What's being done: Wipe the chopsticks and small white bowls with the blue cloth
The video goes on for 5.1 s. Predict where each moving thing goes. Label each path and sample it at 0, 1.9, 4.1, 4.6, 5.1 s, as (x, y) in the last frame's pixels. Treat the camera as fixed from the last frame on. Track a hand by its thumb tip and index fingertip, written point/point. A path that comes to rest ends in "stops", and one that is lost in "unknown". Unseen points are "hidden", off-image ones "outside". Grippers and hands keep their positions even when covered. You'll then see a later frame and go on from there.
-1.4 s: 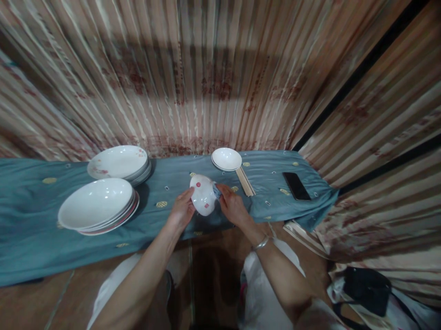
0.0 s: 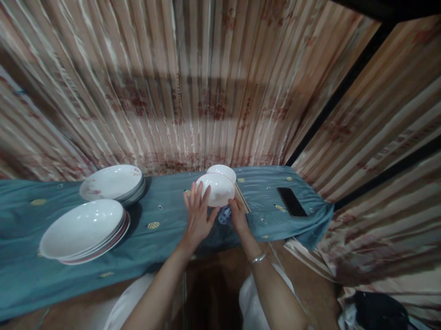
small white bowl with red dots: (216, 190) (222, 174) stops
white bowl with red flowers: (82, 229) (82, 229) (133, 208) (195, 208) (199, 212)
blue cloth: (225, 215) (224, 195) hidden (209, 233) (226, 220)
left hand: (218, 206)/(212, 187) (221, 194)/(216, 180) (107, 223)/(82, 205) (181, 217)/(169, 198) (184, 215)/(180, 200)
right hand: (230, 199)/(223, 193) (229, 183)/(230, 181) unknown

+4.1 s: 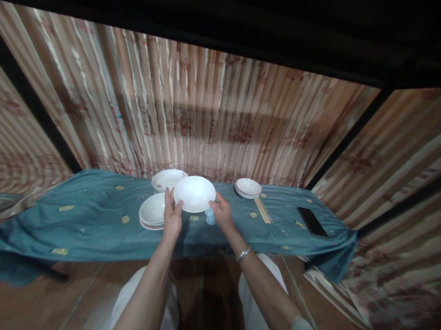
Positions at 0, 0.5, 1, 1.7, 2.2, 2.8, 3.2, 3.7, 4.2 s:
white bowl with red flowers: (194, 194) (228, 207) stops
blue cloth: hidden (240, 228) (254, 220) (229, 211) (222, 213) (223, 205) (233, 207) (226, 218) (222, 210)
left hand: (182, 199)/(167, 186) (218, 212)/(208, 197) (220, 211)/(216, 200) (215, 209)/(214, 205) stops

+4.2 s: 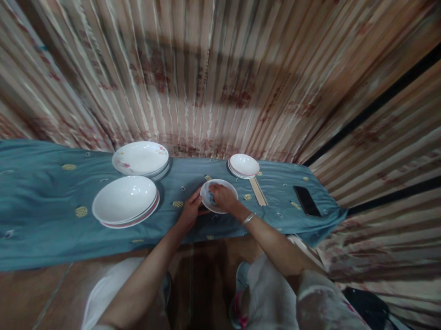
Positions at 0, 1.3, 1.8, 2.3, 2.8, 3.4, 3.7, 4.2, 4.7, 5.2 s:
blue cloth: (210, 195) (202, 201) (211, 189) (232, 196) (212, 208) (214, 194) (220, 196) (218, 212) (204, 196) (216, 186)
right hand: (213, 194)/(208, 190) (203, 202)/(198, 195) (214, 184)/(210, 181) (236, 197)/(235, 200) (218, 208)/(214, 210) (217, 193)/(214, 193) (225, 199)/(223, 202) (218, 210)/(213, 209) (205, 193)/(204, 191) (222, 182)/(221, 182)

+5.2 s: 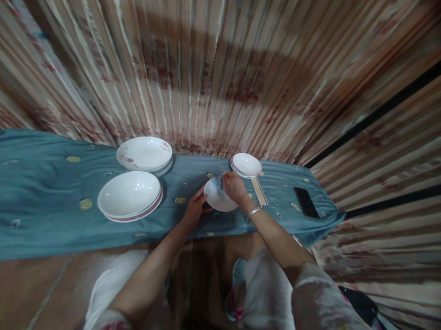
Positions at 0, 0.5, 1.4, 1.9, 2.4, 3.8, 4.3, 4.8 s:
blue cloth: (218, 184) (229, 195) (214, 193) (221, 200) (215, 210) (235, 187) (219, 182) (228, 182)
left hand: (209, 195)/(208, 186) (209, 194)/(207, 185) (209, 194)/(209, 186) (209, 194)/(208, 185) (208, 194)/(207, 185) (224, 192)/(224, 193) (219, 193)/(218, 192) (219, 194)/(215, 194)
right hand: (224, 180)/(223, 180) (235, 199)/(233, 202) (215, 193)/(215, 190) (220, 200)/(221, 205) (216, 210)/(211, 207) (239, 194)/(239, 181) (219, 192)/(216, 178) (231, 179)/(225, 173)

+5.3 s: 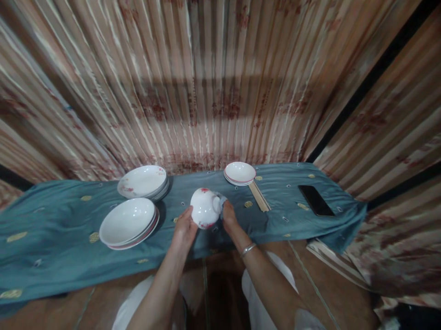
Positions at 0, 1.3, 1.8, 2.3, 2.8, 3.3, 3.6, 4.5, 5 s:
blue cloth: (223, 203) (199, 207) (204, 202) (215, 198) (222, 197) (222, 202) (224, 203) (212, 217) (207, 214)
right hand: (224, 198)/(215, 196) (200, 224)/(192, 210) (205, 209)/(201, 196) (219, 197)/(213, 188) (224, 194)/(218, 190) (224, 198)/(219, 194) (224, 201)/(220, 196) (213, 224)/(217, 207) (208, 228)/(203, 211)

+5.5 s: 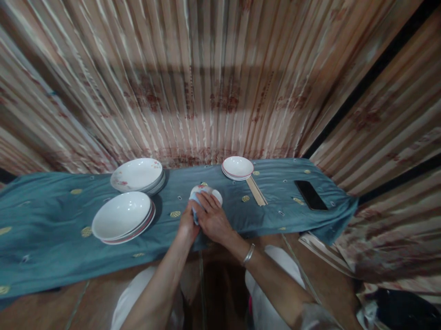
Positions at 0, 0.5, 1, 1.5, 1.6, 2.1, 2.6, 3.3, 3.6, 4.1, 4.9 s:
white bowl with red flowers: (206, 199) (211, 208) (211, 208) (207, 205) stops
blue cloth: (196, 202) (200, 187) (228, 200) (225, 214) (222, 215) (216, 221) (206, 213) (194, 204) (192, 196) (203, 186) (226, 213)
right hand: (199, 213)/(190, 202) (202, 190)/(195, 189) (225, 191)/(217, 193) (225, 207)/(222, 198) (224, 213)/(223, 201) (218, 236)/(216, 216) (215, 234)/(202, 221) (200, 219)/(190, 212) (194, 203)/(191, 200) (205, 185)/(202, 189) (227, 208)/(223, 199)

